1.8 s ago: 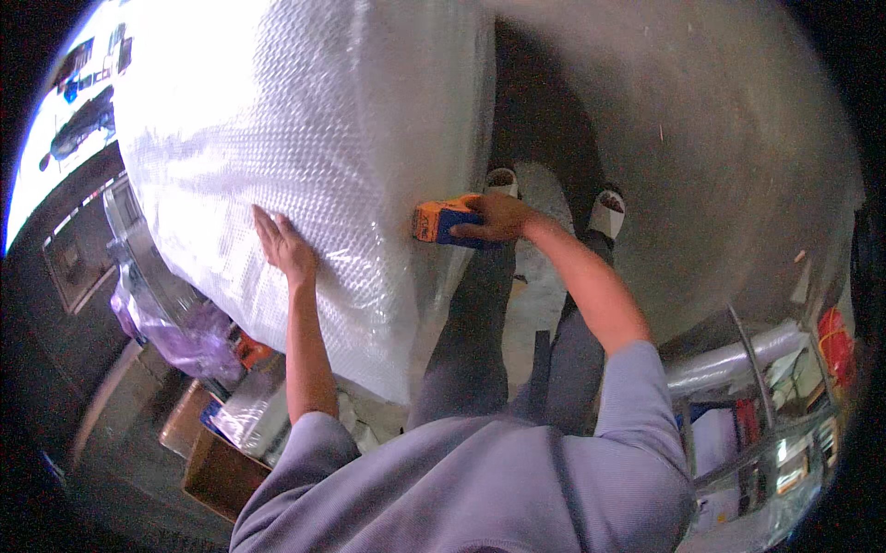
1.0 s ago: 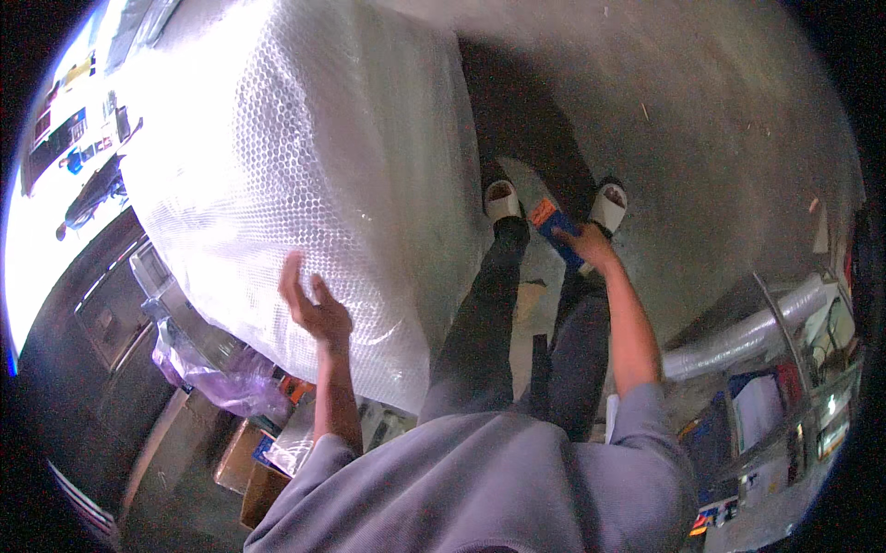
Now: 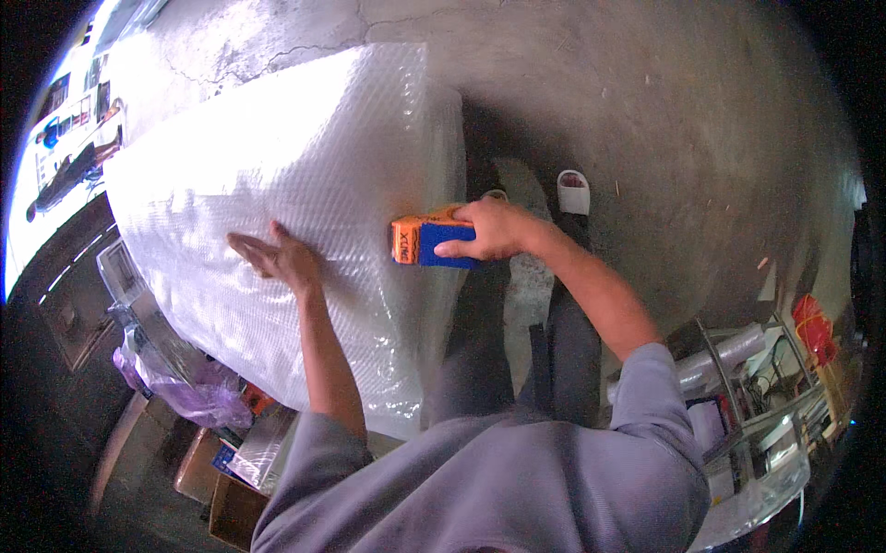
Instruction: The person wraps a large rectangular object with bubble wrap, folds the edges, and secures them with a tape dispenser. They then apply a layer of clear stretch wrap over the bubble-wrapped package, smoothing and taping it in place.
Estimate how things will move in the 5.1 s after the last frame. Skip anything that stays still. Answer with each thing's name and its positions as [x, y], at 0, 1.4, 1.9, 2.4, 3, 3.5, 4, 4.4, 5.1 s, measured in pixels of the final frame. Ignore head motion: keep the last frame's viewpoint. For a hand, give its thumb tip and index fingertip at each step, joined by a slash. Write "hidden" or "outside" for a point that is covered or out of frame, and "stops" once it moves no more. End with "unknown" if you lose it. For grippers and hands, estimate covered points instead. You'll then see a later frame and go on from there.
orange and blue tape dispenser: [438, 239] [452, 436] [439, 401] [457, 356] [580, 420] [465, 424] [201, 344] [174, 325] [146, 300]
left hand: [269, 220]/[236, 219] [431, 424]/[437, 415] [350, 389]/[319, 393] unknown
right hand: [439, 260]/[446, 229] [463, 449]/[464, 424] [436, 412]/[440, 390] [452, 357]/[461, 346] [572, 388]/[584, 386] [457, 424]/[479, 415] [201, 350]/[211, 342] [178, 325]/[174, 321] [148, 292]/[149, 301]

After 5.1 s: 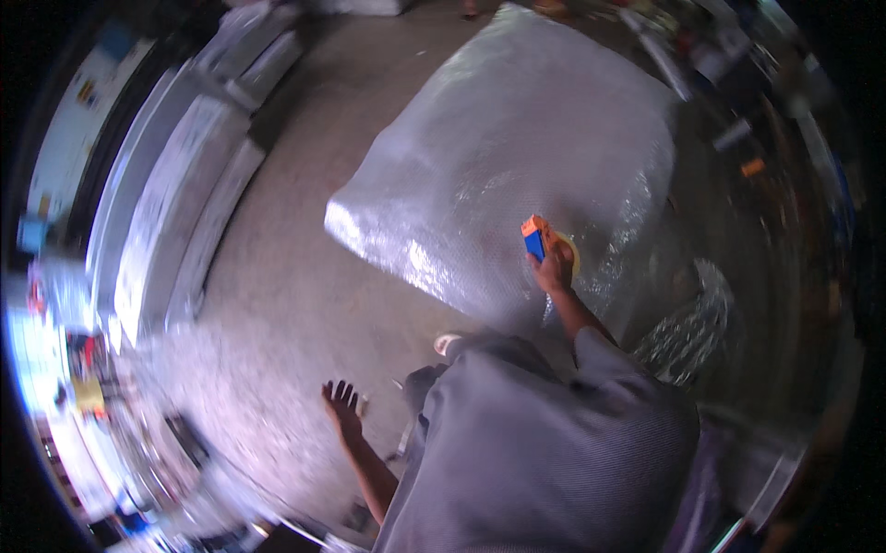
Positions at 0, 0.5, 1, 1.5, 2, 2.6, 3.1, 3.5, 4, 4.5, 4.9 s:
orange and blue tape dispenser: [543, 242] [569, 325] [562, 346] [534, 525] [548, 545] [546, 545] [546, 545] [546, 545] [546, 545] [569, 544] [466, 299]
large bubble wrap sheet: [519, 173] [519, 174] [513, 196] [526, 203] [523, 201] [524, 191] [522, 199] [526, 212] [545, 206] [526, 211] [510, 216]
left hand: [323, 390]/[331, 381] [350, 214]/[368, 227] [334, 227]/[340, 234] [361, 221]/[371, 232] [330, 208]/[349, 218] [320, 225]/[331, 230] [334, 228]/[335, 232] [443, 307]/[464, 302] [449, 274]/[466, 284] [428, 289]/[435, 285] [437, 312]/[447, 315]
right hand: [531, 254]/[548, 227] [556, 317]/[576, 319] [548, 336]/[560, 353] [522, 507]/[532, 529] [552, 532]/outside [576, 368]/[577, 377] [582, 373]/[573, 371] [580, 366]/[573, 361] [533, 503]/[538, 522] [552, 534]/[557, 550] [464, 303]/[463, 316]

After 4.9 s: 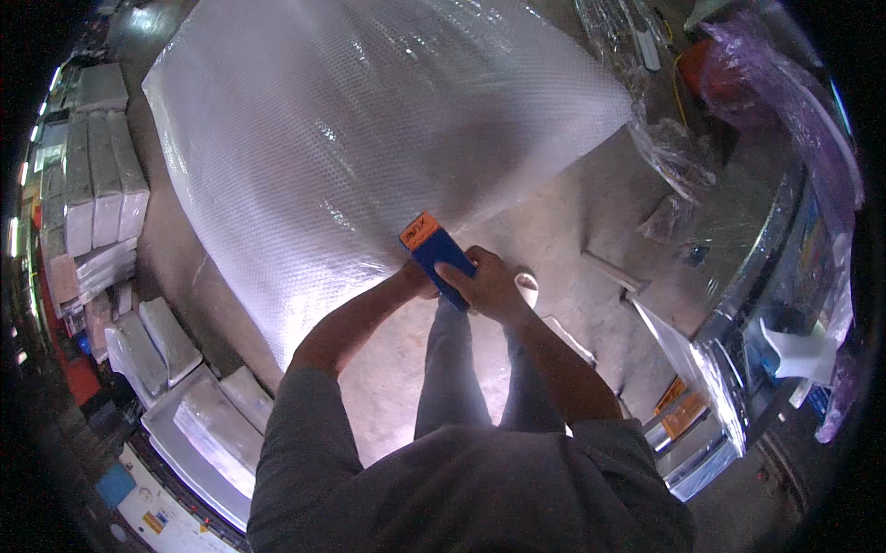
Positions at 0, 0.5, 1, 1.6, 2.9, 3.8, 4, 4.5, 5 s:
orange and blue tape dispenser: [440, 259] [440, 258] [439, 258] [448, 257] [519, 309] [562, 166] [558, 173] [527, 189] [548, 277]
large bubble wrap sheet: [367, 138] [365, 143] [382, 128] [373, 114] [400, 80] stops
left hand: [453, 281]/[463, 267] [433, 309]/[450, 293] [391, 327]/[385, 308] [402, 261]/[439, 238] [413, 257]/[440, 228] [469, 66]/[468, 46] [480, 67]/[472, 34] [509, 178]/[541, 155] [548, 201]/[554, 185]
right hand: [443, 270]/[465, 269] [432, 258]/[450, 266] [441, 266]/[443, 251] [448, 262]/[442, 246] [524, 301]/[510, 312] [564, 175]/[562, 169] [561, 177]/[550, 169] [525, 185]/[522, 181] [547, 266]/[545, 276]

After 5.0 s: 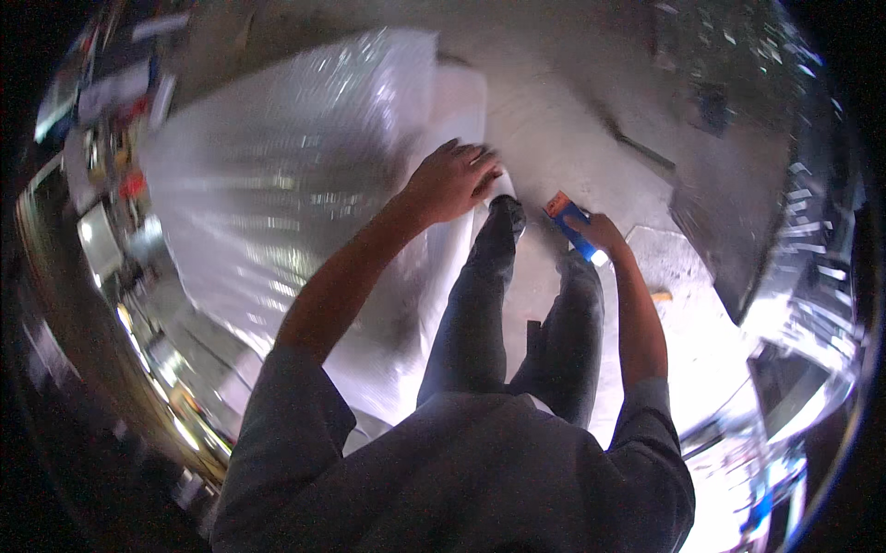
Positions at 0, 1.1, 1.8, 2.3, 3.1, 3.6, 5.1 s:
orange and blue tape dispenser: [574, 228] [440, 424] [455, 358] [536, 351] [441, 393] [403, 409] [384, 366]
left hand: [473, 196]/[471, 168] [364, 409]/[365, 404] [397, 389]/[385, 380] [436, 359]/[441, 342] [392, 407]/[406, 407] [378, 416]/[387, 412] [356, 382]/[375, 383]
right hand: [560, 223]/[575, 223] [441, 437]/[445, 410] [446, 368]/[456, 352] [534, 341]/[534, 338] [444, 396]/[439, 390] [397, 417]/[404, 406] [378, 374]/[387, 358]

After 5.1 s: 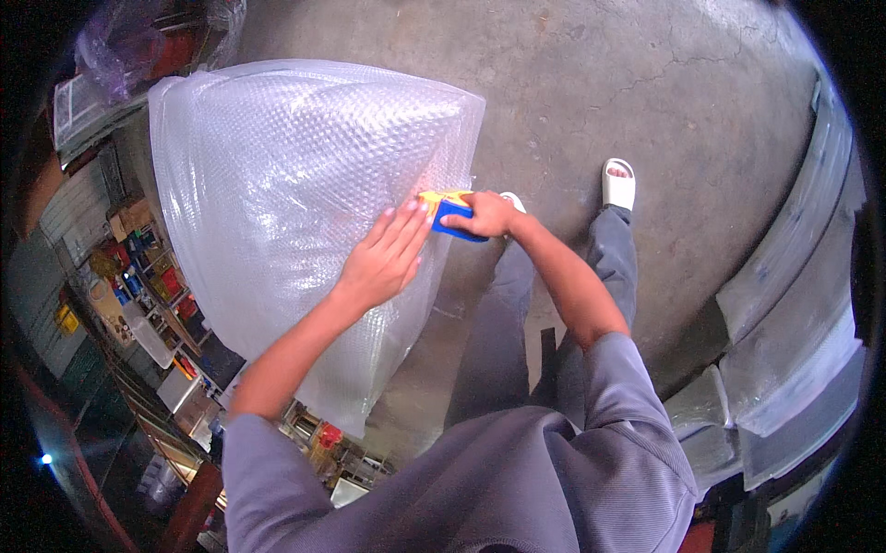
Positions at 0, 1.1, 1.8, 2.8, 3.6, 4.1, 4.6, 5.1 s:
orange and blue tape dispenser: [455, 214] [446, 379] [433, 321] [401, 420] [407, 371] [432, 387] [370, 434] [393, 387]
left hand: [408, 259]/[408, 217] [404, 363]/[411, 356] [396, 350]/[399, 329] [380, 413]/[388, 406] [383, 395]/[385, 384] [405, 382]/[406, 364] [354, 426]/[356, 422] [334, 411]/[325, 413]
right hand: [443, 223]/[460, 211] [451, 395]/[461, 368] [423, 327]/[441, 313] [406, 430]/[412, 414] [399, 378]/[412, 367] [427, 390]/[436, 388] [371, 444]/[376, 428] [388, 394]/[400, 383]

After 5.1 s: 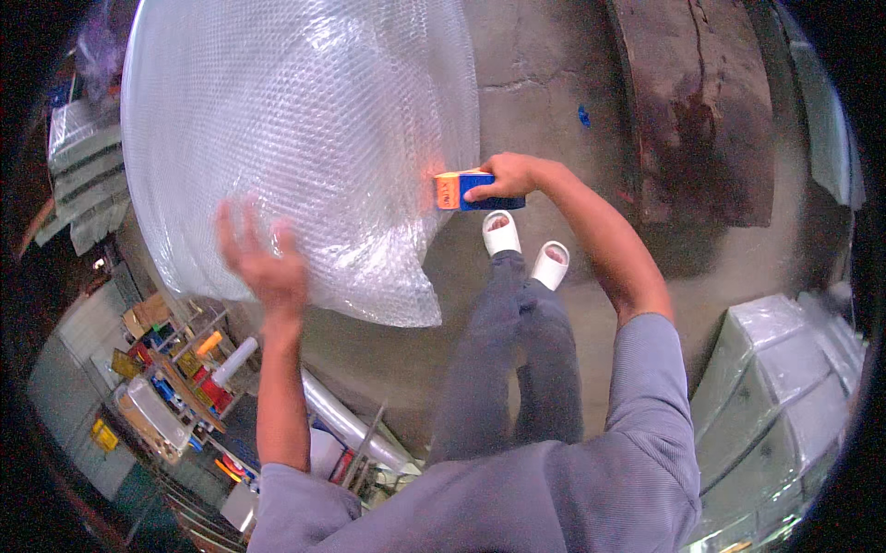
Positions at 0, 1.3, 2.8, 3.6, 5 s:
orange and blue tape dispenser: [475, 191] [318, 351] [386, 301] [376, 407] [117, 248]
left hand: [305, 220]/[267, 194] [296, 336]/[302, 333] [371, 279]/[381, 262] [206, 321]/[212, 316] [119, 238]/[128, 237]
right hand: [471, 202]/[489, 189] [308, 377]/[333, 354] [393, 289]/[390, 289] [365, 402]/[380, 401] [108, 252]/[125, 250]

